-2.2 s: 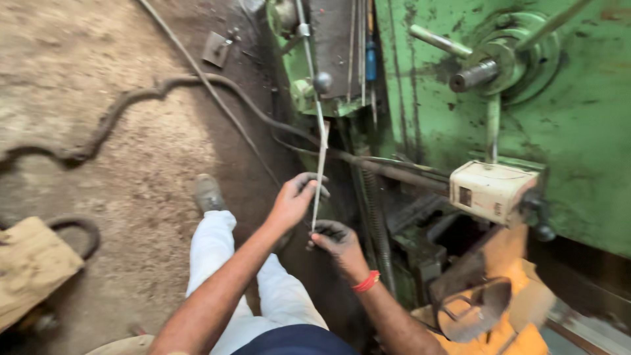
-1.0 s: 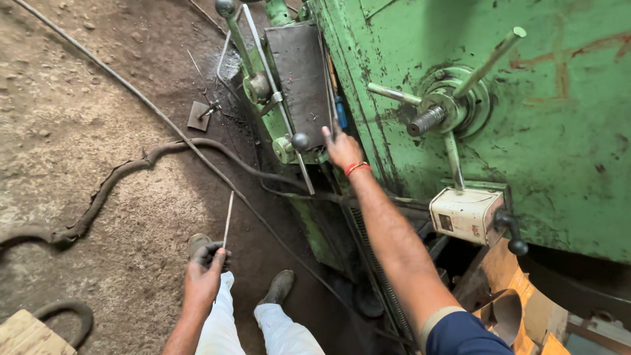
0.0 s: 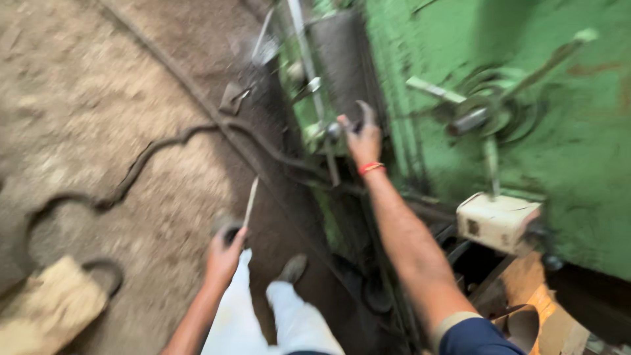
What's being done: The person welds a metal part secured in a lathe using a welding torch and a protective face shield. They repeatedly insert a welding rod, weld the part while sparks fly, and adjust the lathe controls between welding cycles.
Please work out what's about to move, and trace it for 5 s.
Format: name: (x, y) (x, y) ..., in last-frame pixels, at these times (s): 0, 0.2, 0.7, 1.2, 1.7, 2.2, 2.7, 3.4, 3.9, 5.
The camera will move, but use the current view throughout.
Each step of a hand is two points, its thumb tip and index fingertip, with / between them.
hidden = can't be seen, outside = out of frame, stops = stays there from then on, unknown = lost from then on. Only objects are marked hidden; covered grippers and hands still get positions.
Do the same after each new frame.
thin grey welding rod: (248, 210) (274, 200) (354, 269) (413, 316) outside (445, 351) outside outside outside outside
large round lathe chuck with clamped metal part: hidden hidden hidden hidden outside outside outside outside outside (603, 175)
left hand: (245, 228)/(247, 226) (269, 217)/(269, 212) (356, 293)/(357, 283) (407, 315)/(410, 304) outside/(426, 354) outside/(440, 352) outside/(467, 354) outside outside outside
right hand: (341, 115)/(361, 99) (346, 174)/(351, 174) (359, 332)/(349, 314) outside outside outside (422, 339)/(404, 330) outside outside outside

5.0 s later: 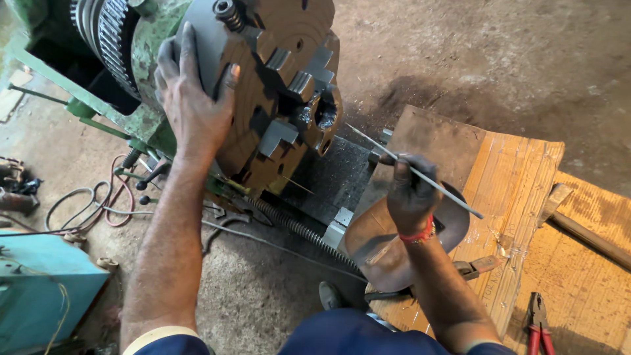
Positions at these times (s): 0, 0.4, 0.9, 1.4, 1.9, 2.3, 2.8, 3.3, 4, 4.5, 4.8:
thin grey welding rod: (415, 172) (398, 169) (392, 194) (400, 256) (361, 221) (347, 227) (351, 253) (347, 247) (318, 247) stops
black electrode holder (welding torch): (461, 271) (461, 271) (461, 271) (461, 271) (437, 271) (440, 275) (417, 245) (407, 258) (398, 262) stops
large round lathe chuck with clamped metal part: (254, 89) (264, 95) (261, 109) (258, 123) stops
left hand: (237, 72)/(182, 27) (244, 67)/(200, 16) unknown
right hand: (396, 162)/(399, 158) (370, 158)/(371, 154) (391, 192)/(387, 194) (414, 257)/(408, 257) (429, 278)/(428, 278) (432, 273)/(430, 271) (411, 280)/(415, 253) (385, 306)/(407, 254) (396, 311)/(395, 254) (394, 304)/(394, 258) (395, 304)/(393, 260)

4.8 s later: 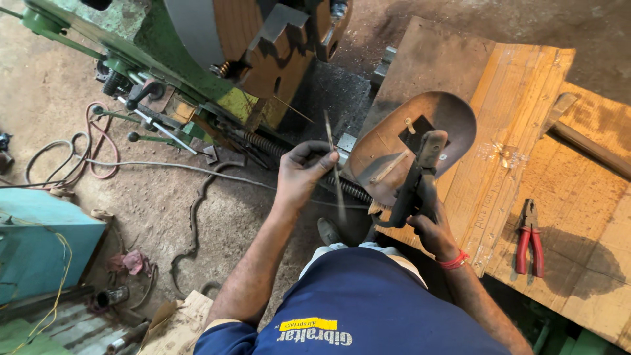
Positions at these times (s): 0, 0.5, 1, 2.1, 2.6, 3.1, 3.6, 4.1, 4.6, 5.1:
thin grey welding rod: (335, 166) (347, 170) (344, 170) (340, 166) (346, 166) (346, 167) (339, 164) (344, 162) (336, 147) (330, 169)
black electrode holder (welding torch): (418, 179) (411, 190) (410, 190) (408, 185) (406, 185) (413, 183) (412, 187) (409, 187) (406, 188) (383, 211)
left hand: (335, 155)/(335, 149) (371, 173)/(379, 159) (374, 170)/(379, 159) (376, 169)/(384, 156) (388, 174)/(388, 158) (391, 174)/(385, 161) (372, 164)/(374, 159) (375, 165)/(379, 161) (368, 161)/(372, 154) (347, 184)/(356, 177)
right hand: (411, 219)/(408, 179) (417, 224)/(401, 191) (417, 221)/(405, 185) (411, 204)/(401, 184) (409, 205)/(399, 184) (413, 201)/(403, 185) (412, 204)/(402, 195) (410, 205)/(401, 196) (388, 219)/(402, 189) (368, 236)/(405, 199)

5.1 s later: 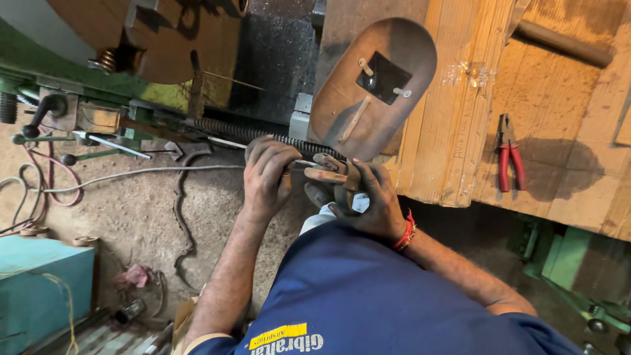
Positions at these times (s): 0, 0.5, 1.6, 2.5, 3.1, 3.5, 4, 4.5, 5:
thin grey welding rod: (266, 154) (263, 159) (254, 158) (245, 29) outside outside outside outside outside
black electrode holder (welding torch): (340, 177) (345, 172) (332, 161) outside outside outside outside outside outside
brown handheld welding face shield: (375, 89) (375, 89) (375, 89) (370, 88) (374, 89) (375, 88) (336, 93) (166, 125) (159, 59)
left hand: (291, 163)/(296, 154) (296, 162)/(298, 150) (274, 171)/(281, 150) (343, 154)/(343, 134) (367, 106)/(354, 106) (373, 89)/(363, 102) (317, 109)/(307, 105) (187, 159)/(210, 150) (157, 124)/(196, 116)
right hand: (334, 207)/(358, 158) (339, 197)/(358, 154) (335, 190)/(348, 148) (604, 267)/(568, 108) (385, 51)/outside (379, 34)/outside outside (335, 63)/outside (304, 59)/outside

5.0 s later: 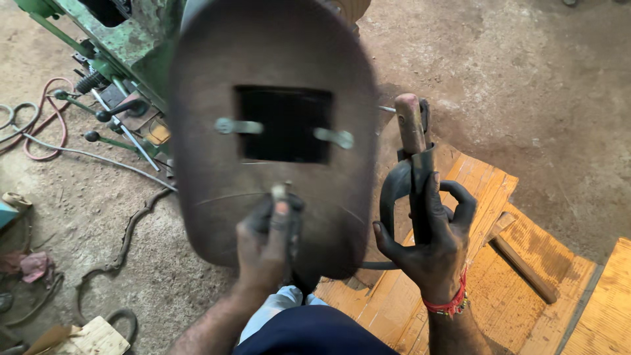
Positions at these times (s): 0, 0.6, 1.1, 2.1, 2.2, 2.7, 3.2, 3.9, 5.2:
black electrode holder (welding torch): (416, 170) hidden hidden hidden hidden (423, 182) hidden hidden hidden
brown handheld welding face shield: (276, 138) (350, 161) (351, 159) (374, 166) (363, 154) (227, 141) (326, 156) (346, 166) (341, 161)
left hand: (284, 206)/(300, 210) (331, 231)/(334, 231) (329, 228)/(331, 232) (340, 234)/(341, 224) (332, 224)/(335, 227) (255, 207)/(273, 203) (319, 229)/(325, 230) (333, 232)/(334, 235) (327, 231)/(332, 235)
right hand: (383, 222)/(436, 171) (389, 227)/(411, 207) (404, 210)/(448, 175) (397, 225)/(430, 203) (395, 227)/(450, 195) (386, 229)/(439, 183) (388, 223)/(416, 206) (394, 222)/(418, 202) (390, 229)/(417, 206)

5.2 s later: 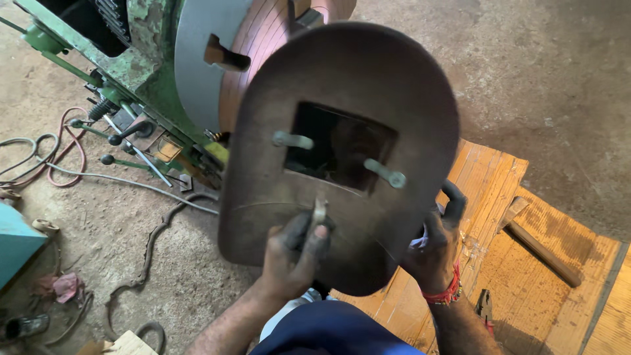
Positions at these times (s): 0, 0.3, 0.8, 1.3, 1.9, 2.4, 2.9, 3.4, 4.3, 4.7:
brown handheld welding face shield: (338, 158) (350, 166) (347, 167) (348, 166) (349, 165) (349, 166) (349, 165) (349, 168) (236, 141) (242, 140)
left hand: (322, 227)/(329, 231) (331, 232)/(335, 236) (330, 231)/(336, 239) (331, 231)/(335, 239) (331, 230)/(334, 240) (331, 230)/(334, 239) (331, 229)/(332, 240) (332, 230)/(333, 241) (260, 207)/(278, 208) (262, 208)/(281, 209)
right hand: (389, 220)/(413, 195) (384, 229)/(404, 207) (388, 223)/(408, 200) (389, 223)/(410, 202) (387, 224)/(414, 202) (388, 225)/(414, 201) (382, 226)/(415, 200) (384, 225)/(412, 201) (387, 225)/(440, 178) (384, 224)/(433, 175)

